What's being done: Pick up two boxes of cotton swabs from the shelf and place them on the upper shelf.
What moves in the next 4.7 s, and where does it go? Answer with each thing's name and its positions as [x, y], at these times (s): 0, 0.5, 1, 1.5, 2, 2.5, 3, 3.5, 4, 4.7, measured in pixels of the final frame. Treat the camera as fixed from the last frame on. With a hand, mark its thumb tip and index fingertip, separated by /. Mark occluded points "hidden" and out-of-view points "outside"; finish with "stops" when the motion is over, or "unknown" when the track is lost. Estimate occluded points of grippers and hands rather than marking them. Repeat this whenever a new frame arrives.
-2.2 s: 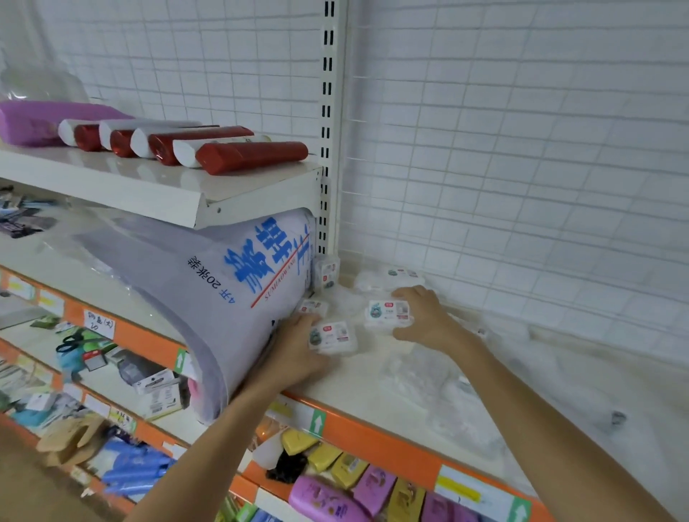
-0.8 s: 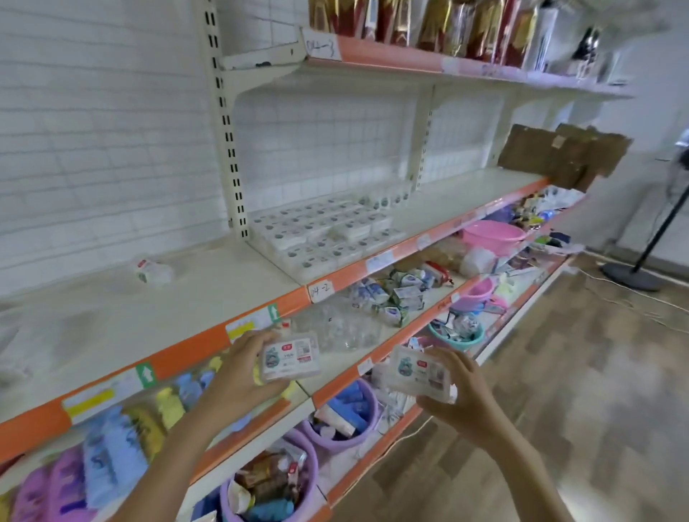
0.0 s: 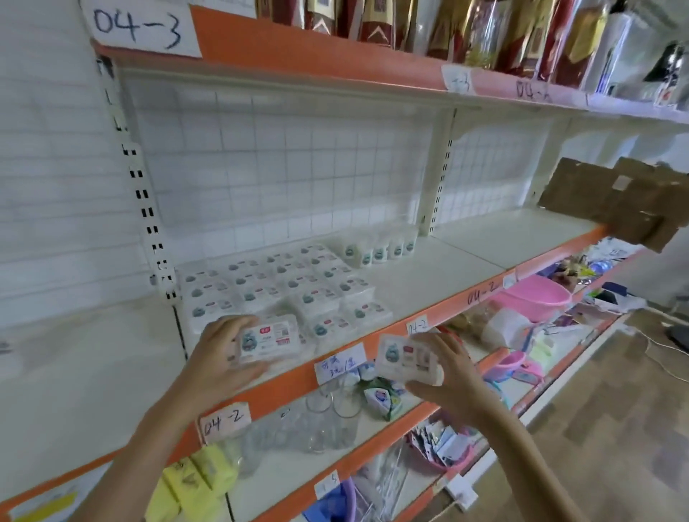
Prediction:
clear cotton swab box: [268, 339] [204, 308] [218, 332] [223, 329] [222, 328] [225, 329] [225, 329] hidden hidden hidden
clear cotton swab box: [408, 360] [292, 296] [272, 311] [272, 311] [269, 311] [275, 310] [275, 310] hidden hidden hidden
left hand: [269, 361]/[261, 315] [213, 329]/[187, 295] [222, 354]/[193, 326] [238, 336]/[191, 313] [237, 339]/[213, 314] [259, 396]/[235, 377] outside unknown
right hand: [408, 384]/[410, 334] [301, 313]/[288, 276] [284, 319]/[273, 298] [283, 316]/[271, 295] [282, 318]/[271, 295] [395, 342]/[390, 327] [470, 450]/[459, 425] outside unknown

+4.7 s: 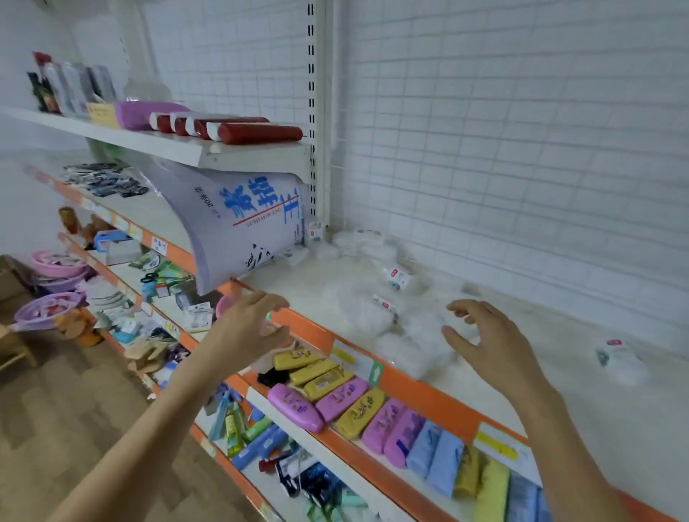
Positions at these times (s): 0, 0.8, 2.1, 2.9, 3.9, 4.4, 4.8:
clear cotton swab box: hidden hidden [358, 271] [358, 270] [593, 465] outside outside
clear cotton swab box: hidden hidden [442, 289] [434, 286] outside hidden hidden
left hand: [288, 328]/[287, 305] [368, 278]/[382, 276] [357, 252]/[352, 264] [352, 281]/[354, 258] [564, 483]/[613, 437] outside outside
right hand: [445, 329]/[446, 309] [424, 293]/[426, 287] [453, 272]/[446, 276] [427, 299]/[441, 274] outside unknown

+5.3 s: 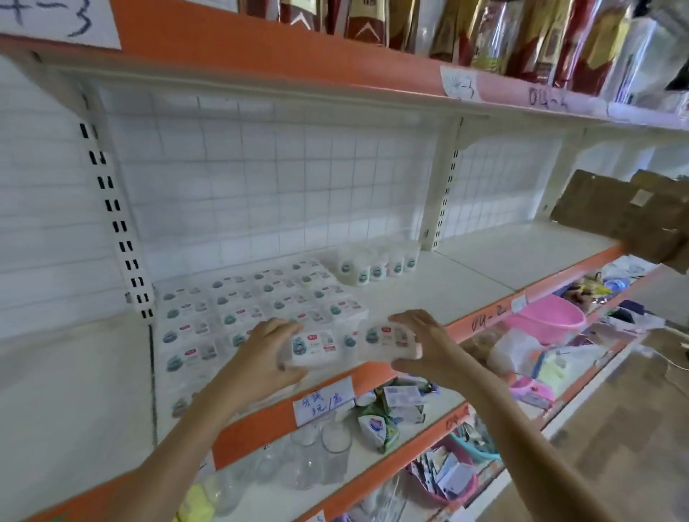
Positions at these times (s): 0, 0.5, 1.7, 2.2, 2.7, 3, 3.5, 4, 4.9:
clear cotton swab box: [389, 340] [360, 328] [365, 329] [367, 329] [367, 329] hidden hidden hidden hidden
left hand: [312, 366]/[307, 315] [320, 363]/[301, 325] [324, 361]/[298, 325] [341, 514]/[306, 495] outside unknown
right hand: [393, 362]/[387, 316] [371, 349]/[356, 315] [379, 344]/[365, 298] [475, 394]/[463, 369] outside/[462, 504] outside unknown

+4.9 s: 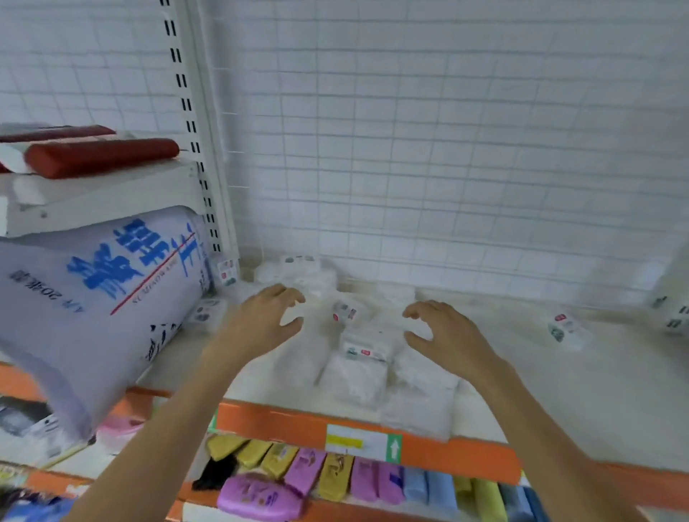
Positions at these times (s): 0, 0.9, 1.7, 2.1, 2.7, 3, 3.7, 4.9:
clear cotton swab box: [367, 344] [358, 337] [325, 305] [305, 306] [297, 309] [300, 302] [580, 457] outside
clear cotton swab box: hidden hidden [381, 296] [362, 304] [354, 312] [382, 308] outside outside
left hand: [301, 317]/[302, 299] [358, 329]/[375, 322] [330, 327]/[331, 284] [304, 329]/[308, 288] [297, 332]/[298, 290] [302, 324]/[299, 280] [575, 492]/[552, 405] outside
right hand: [404, 330]/[403, 311] [386, 345]/[384, 322] [385, 288]/[380, 284] [378, 291]/[367, 292] [356, 337]/[365, 298] [384, 331]/[391, 287] outside outside

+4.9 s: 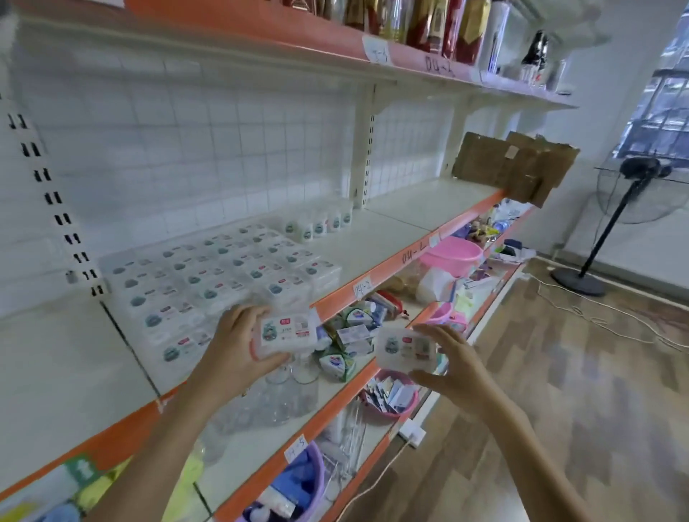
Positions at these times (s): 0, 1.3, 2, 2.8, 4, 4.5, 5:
clear cotton swab box: [285, 333] [201, 330] [194, 330] [252, 340] hidden hidden hidden
clear cotton swab box: [406, 350] [244, 306] [239, 308] hidden hidden hidden hidden
left hand: [286, 353]/[269, 305] [209, 350]/[153, 336] [200, 345]/[161, 318] outside unknown
right hand: [409, 374]/[411, 324] [261, 315]/[244, 299] [252, 315]/[240, 293] [391, 389]/[378, 373] unknown

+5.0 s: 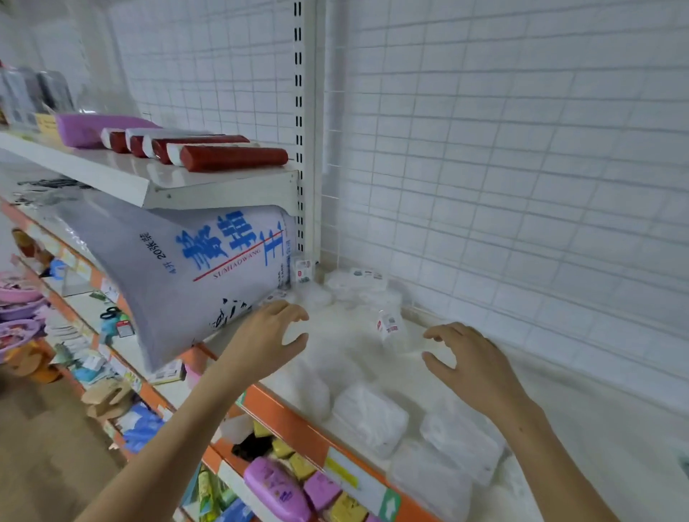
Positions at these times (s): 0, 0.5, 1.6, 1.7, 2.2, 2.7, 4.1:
clear cotton swab box: hidden [338, 277] [339, 306] [335, 303] [327, 300] [327, 299] [380, 307]
clear cotton swab box: [367, 278] [367, 278] [378, 303] [376, 302] [386, 301] [391, 303] [526, 375]
left hand: [307, 335]/[304, 321] [325, 305]/[328, 290] [338, 320]/[341, 296] [338, 317]/[340, 300] [326, 287]/[330, 293] [323, 297]/[329, 289] [366, 326]/[382, 282]
right hand: [424, 350]/[422, 331] [388, 312]/[393, 296] [367, 314]/[377, 294] [365, 309]/[375, 292] [392, 282]/[394, 281] [390, 300]/[392, 277] [519, 402]/[543, 348]

